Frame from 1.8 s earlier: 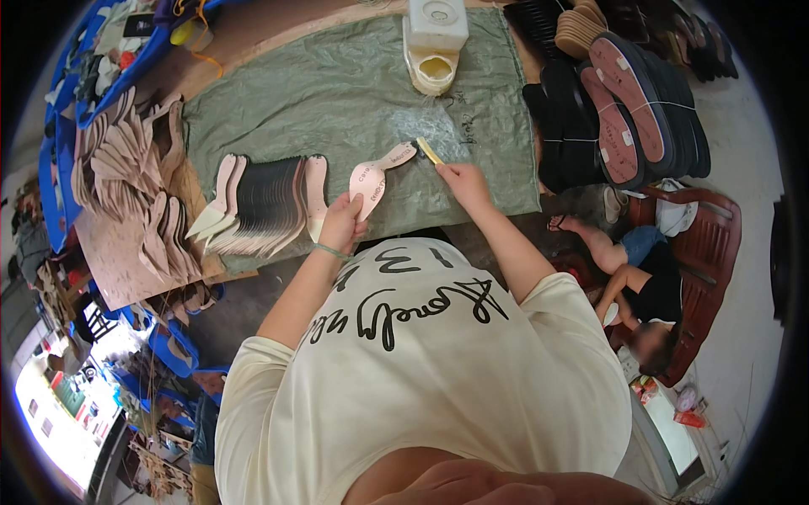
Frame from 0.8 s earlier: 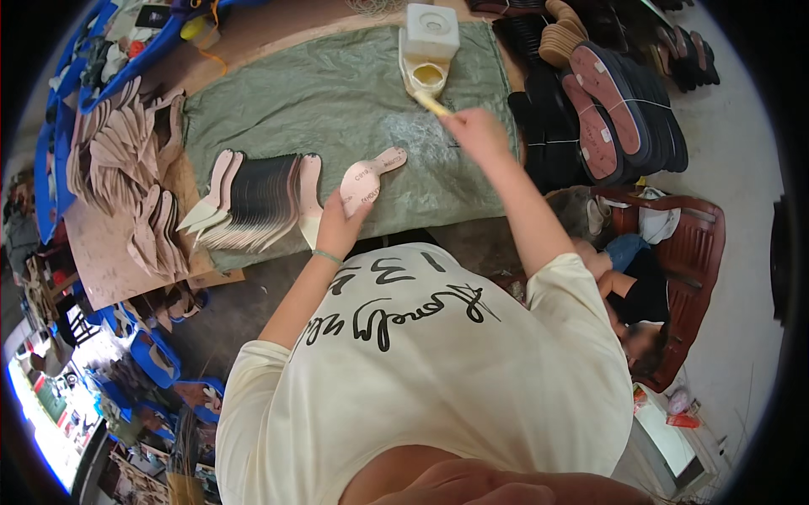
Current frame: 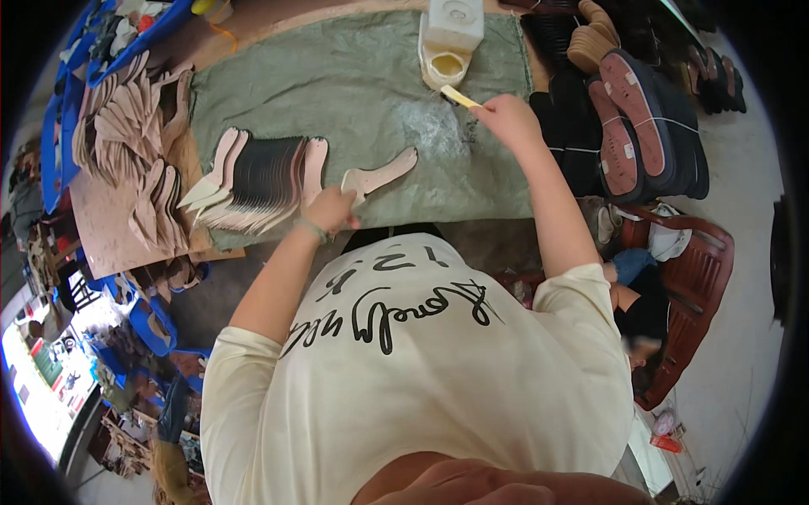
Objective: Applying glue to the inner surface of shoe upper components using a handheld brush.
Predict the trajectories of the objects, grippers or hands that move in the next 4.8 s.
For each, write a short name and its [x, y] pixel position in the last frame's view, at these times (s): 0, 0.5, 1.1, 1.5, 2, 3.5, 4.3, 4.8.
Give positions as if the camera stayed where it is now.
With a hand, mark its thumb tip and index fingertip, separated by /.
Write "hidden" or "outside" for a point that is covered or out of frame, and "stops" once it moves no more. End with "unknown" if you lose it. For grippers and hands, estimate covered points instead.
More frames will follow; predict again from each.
yellow-handled glue brush: [461, 100] [394, 208] [415, 189] [433, 169] [398, 176] [468, 139] [470, 128] [500, 118]
pink pointed insole: [375, 177] [382, 176] [380, 176] [380, 179] [379, 180] [138, 212] hidden hidden
pink pointed insole: [215, 169] [215, 169] [215, 169] [215, 169] [215, 169] [215, 169] [224, 164] [192, 171]
left hand: [350, 191]/[347, 200] [354, 188]/[350, 198] [351, 193]/[348, 203] [352, 194]/[350, 204] [353, 196]/[352, 205] [155, 247]/[154, 246] [236, 184]/[219, 172] [198, 182]/[195, 180]
right hand: [473, 114]/[485, 121] [410, 222]/[409, 221] [422, 206]/[429, 207] [439, 181]/[447, 190] [407, 190]/[417, 195] [473, 160]/[476, 159] [478, 152]/[478, 150] [509, 139]/[514, 144]

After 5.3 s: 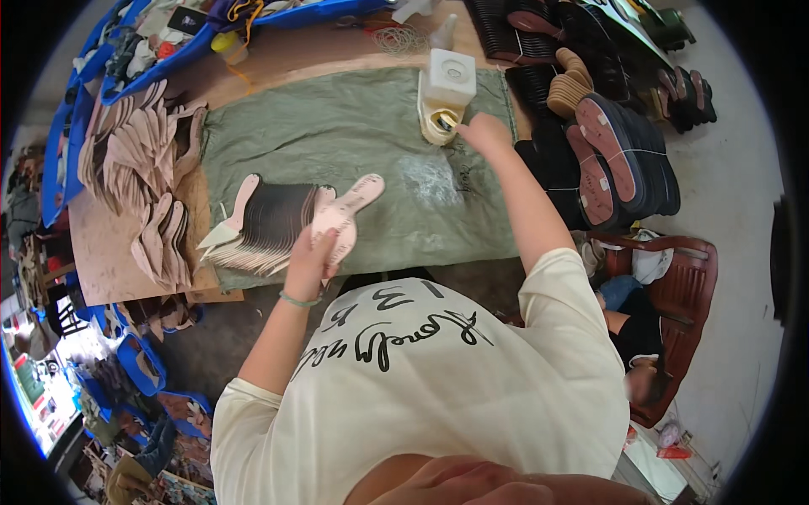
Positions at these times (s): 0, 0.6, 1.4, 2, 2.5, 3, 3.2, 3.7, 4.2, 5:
yellow-handled glue brush: [451, 122] [456, 144] [428, 224] [419, 200] [410, 209] [448, 125] [451, 121] [439, 227] [423, 255] [446, 229]
pink pointed insole: [343, 215] [394, 219] [393, 218] [386, 225] [393, 226] [384, 219] [383, 223] [404, 233] stops
left hand: [330, 229]/[334, 228] [387, 222]/[388, 225] [376, 222]/[383, 227] [368, 232]/[369, 240] [380, 237]/[369, 247] [370, 243]/[355, 225] [370, 242]/[359, 246] [386, 250]/[387, 262] stops
right hand: [459, 130]/[474, 134] [467, 161]/[478, 164] [438, 237]/[438, 242] [429, 213]/[434, 221] [424, 221]/[433, 225] [459, 131]/[471, 131] [463, 128]/[474, 126] [457, 238]/[459, 238] [435, 266]/[436, 265] [452, 239]/[456, 244]

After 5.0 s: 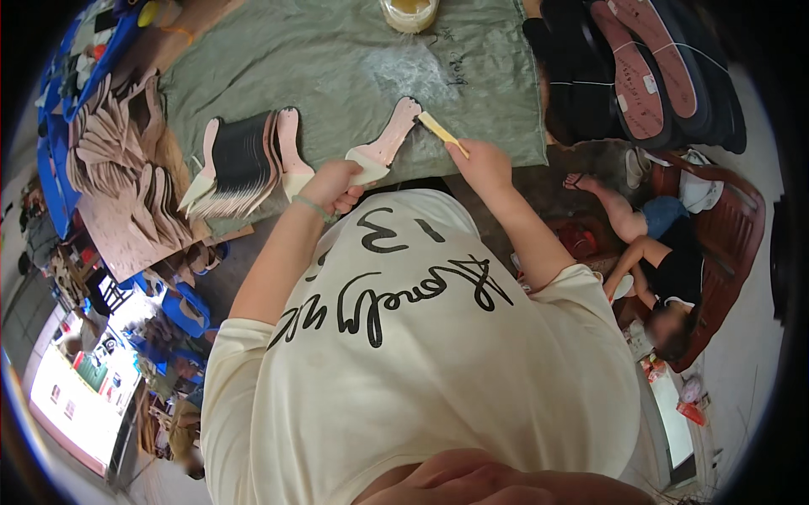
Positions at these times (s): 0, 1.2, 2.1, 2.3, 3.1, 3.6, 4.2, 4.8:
yellow-handled glue brush: [441, 133] [378, 158] [465, 40] [471, 28] [452, 32] [483, 40] [439, 42] [478, 51]
pink pointed insole: [384, 145] [393, 145] [120, 234] [104, 231] [109, 229] [144, 222] hidden hidden
left hand: [360, 168]/[372, 181] [378, 187]/[373, 193] [133, 256]/[138, 258] [117, 266]/[124, 265] [118, 276]/[126, 262] [143, 239]/[145, 238] [215, 178]/[204, 174] [209, 184]/[211, 178]
right hand: [448, 146]/[457, 149] [394, 168]/[400, 170] [479, 71]/[479, 72] [483, 58]/[480, 63] [463, 63]/[462, 69] [491, 79]/[490, 79] [453, 80]/[456, 79] [491, 80]/[489, 80]

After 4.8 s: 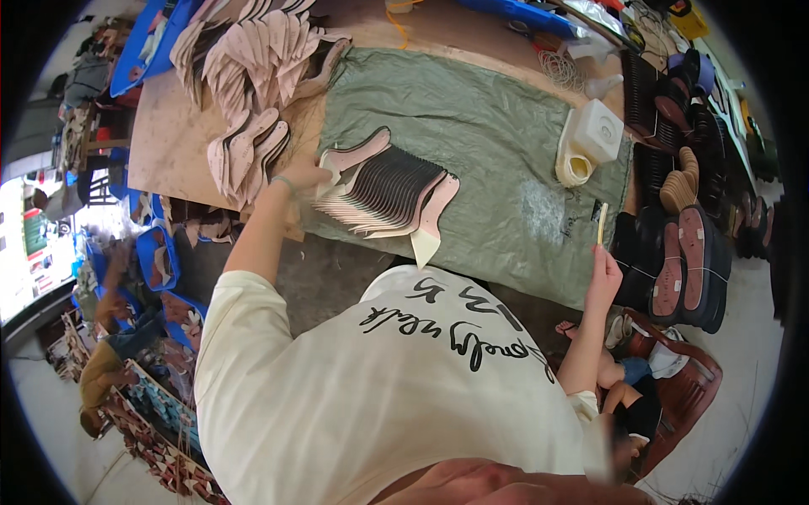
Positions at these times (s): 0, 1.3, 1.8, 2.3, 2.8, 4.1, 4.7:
yellow-handled glue brush: [600, 226] [582, 174] [578, 171] [573, 212] [524, 248] [523, 219] [582, 176]
pink pointed insole: [350, 162] [374, 162] [469, 216] [502, 226] [499, 223] [495, 231] [496, 211]
pink pointed insole: [351, 153] [408, 141] [371, 128] stops
left hand: [329, 177]/[330, 173] [366, 199]/[345, 165] [452, 235]/[442, 221] [498, 228]/[485, 224] [488, 222]/[484, 229] [482, 241]/[465, 244] [476, 231]/[469, 211]
right hand: [600, 249]/[594, 246] [588, 183]/[593, 193] [589, 187]/[592, 185] [577, 233]/[577, 239] [528, 267]/[530, 262] [532, 235]/[535, 238] [591, 188]/[597, 189]

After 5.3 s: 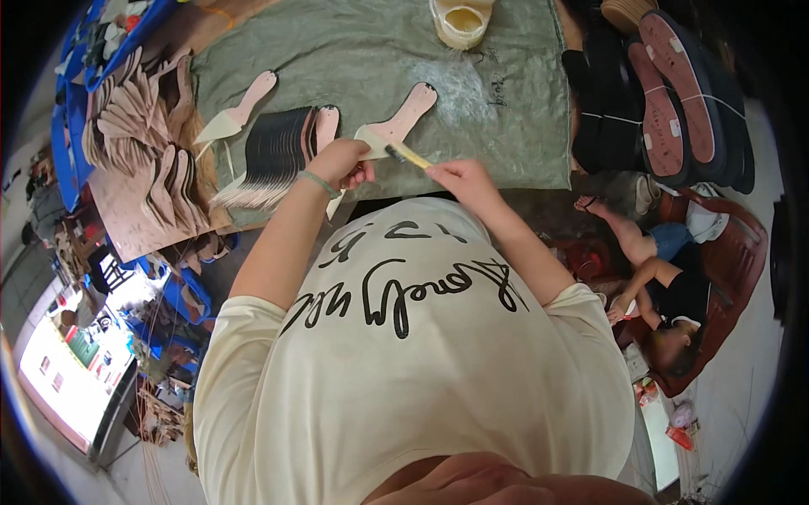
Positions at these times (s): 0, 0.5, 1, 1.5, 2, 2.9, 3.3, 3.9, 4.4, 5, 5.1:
yellow-handled glue brush: [412, 157] [441, 137] [448, 100] [394, 147] [417, 133] [490, 111] [474, 101] [466, 99] [478, 115] [479, 95] [505, 104]
pink pointed insole: [397, 125] [398, 130] [399, 131] [408, 135] [406, 144] [235, 169] [178, 197] [144, 232] [175, 204] hidden hidden
pink pointed insole: [239, 111] [239, 111] [239, 111] [239, 111] [239, 111] [239, 111] [239, 111] [239, 111] [239, 111] [236, 101] [201, 109]
left hand: [368, 148]/[371, 164] [368, 151]/[367, 166] [369, 155]/[373, 168] [381, 170]/[381, 182] [385, 178]/[385, 187] [234, 216]/[238, 215] [197, 221]/[180, 215] [158, 245]/[157, 245] [183, 223]/[177, 224] [224, 125]/[227, 122] [207, 138]/[214, 136]
right hand: [433, 169]/[435, 170] [449, 154]/[458, 159] [458, 114]/[470, 121] [408, 161]/[416, 167] [426, 151]/[436, 155] [498, 132]/[499, 132] [485, 125]/[487, 123] [478, 126]/[482, 125] [482, 139]/[489, 142] [486, 125]/[492, 125] [509, 129]/[516, 130]

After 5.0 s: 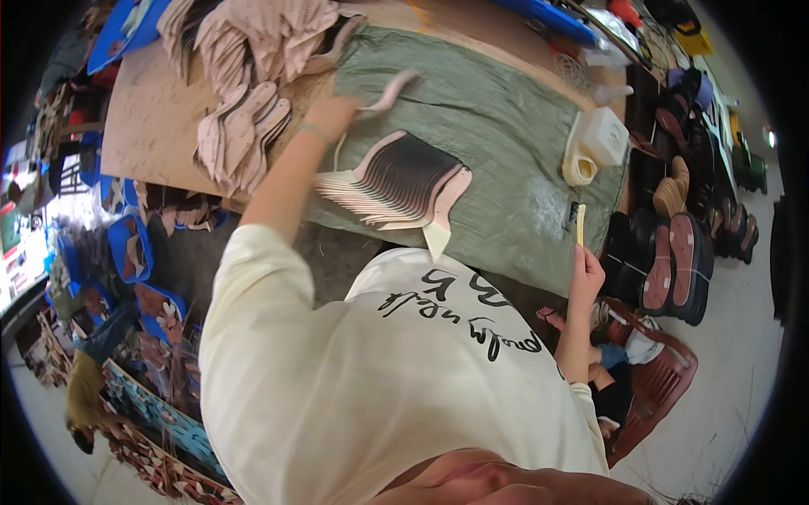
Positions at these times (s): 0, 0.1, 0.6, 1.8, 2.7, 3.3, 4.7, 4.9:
yellow-handled glue brush: [579, 226] [586, 236] [589, 178] [529, 257] [533, 221] [524, 229] [584, 187] [571, 206]
pink pointed insole: [383, 98] [358, 80] [478, 197] [512, 221] [498, 217] [497, 225] [498, 205] [500, 212]
left hand: [356, 111]/[354, 108] [343, 111]/[344, 114] [458, 207]/[467, 205] [504, 235]/[508, 242] [482, 234]/[482, 237] [481, 236]/[472, 235] [475, 211]/[459, 219] [474, 222]/[470, 234]
right hand: [577, 247]/[575, 247] [584, 255]/[582, 255] [594, 188]/[596, 201] [536, 274]/[537, 269] [537, 235]/[532, 241] [530, 245]/[530, 254] [587, 201]/[589, 208] [574, 225]/[572, 232]

